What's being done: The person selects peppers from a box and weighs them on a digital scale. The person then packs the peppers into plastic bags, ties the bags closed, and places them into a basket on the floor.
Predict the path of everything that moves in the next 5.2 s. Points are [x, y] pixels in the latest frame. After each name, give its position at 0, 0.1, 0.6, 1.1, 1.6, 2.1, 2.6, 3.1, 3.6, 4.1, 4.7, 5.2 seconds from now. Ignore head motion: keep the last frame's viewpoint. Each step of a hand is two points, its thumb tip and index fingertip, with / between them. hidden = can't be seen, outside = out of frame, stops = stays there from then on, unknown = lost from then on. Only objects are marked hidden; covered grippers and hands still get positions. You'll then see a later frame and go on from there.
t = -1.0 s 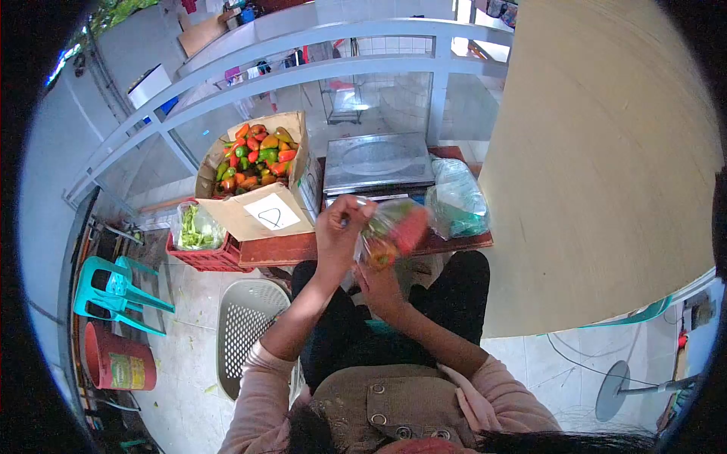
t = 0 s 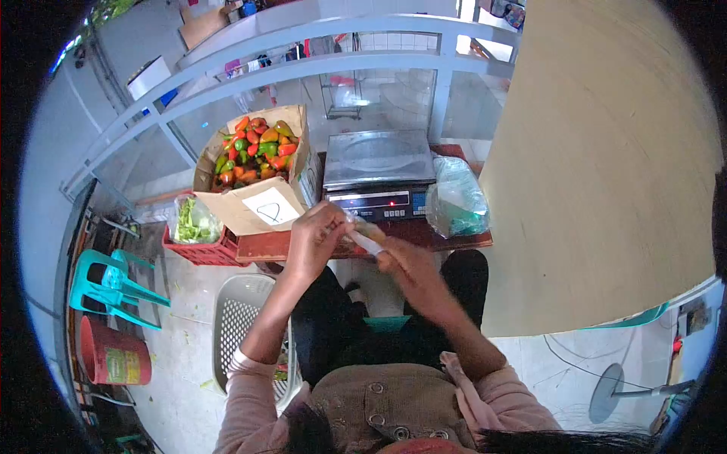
clear plastic bag of peppers: [366, 236] [371, 268] [364, 254] [364, 273] [365, 265] [396, 305] [406, 302] [365, 287] [318, 285] [298, 280] [290, 282] [308, 287]
left hand: [349, 228]/[344, 223] [358, 249]/[355, 242] [353, 251]/[349, 245] [356, 268]/[354, 268] [358, 263]/[356, 263] [382, 279]/[378, 273] [394, 288]/[393, 282] [359, 274]/[355, 270] [313, 274]/[309, 271] [305, 279]/[301, 268] [314, 289]/[300, 268] [305, 270]/[301, 265]
right hand: [376, 257]/[379, 258] [406, 244]/[407, 241] [380, 271]/[380, 269] [374, 284]/[369, 280] [367, 277]/[368, 291] [390, 258]/[394, 261] [389, 266]/[381, 263] [368, 273]/[369, 281] [318, 258]/[321, 271] [308, 262]/[309, 259] stops

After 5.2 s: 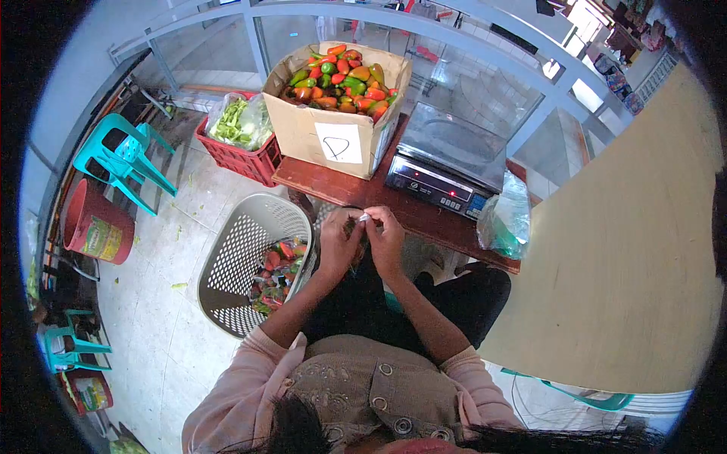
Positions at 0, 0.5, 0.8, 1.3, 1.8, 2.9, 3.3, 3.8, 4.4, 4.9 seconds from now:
clear plastic bag of peppers: [356, 241] [361, 235] [360, 234] [358, 233] [348, 228] [348, 228] [347, 227] [348, 230] [350, 230] [377, 247]
left hand: [362, 223]/[359, 217] [360, 221]/[358, 218] [358, 220]/[354, 216] [365, 226]/[362, 226] [376, 232]/[375, 223] [375, 241]/[376, 231] [378, 243]/[378, 233] [372, 252]/[377, 244] [373, 248]/[375, 241] [360, 220]/[372, 217]
right hand: [370, 218]/[370, 215] [369, 220]/[372, 215] [368, 221]/[371, 215] [372, 225]/[373, 221] [375, 231]/[381, 228] [394, 227]/[395, 232] [385, 243]/[385, 236] [384, 252]/[384, 263] [386, 249]/[384, 259] [396, 244]/[385, 232]

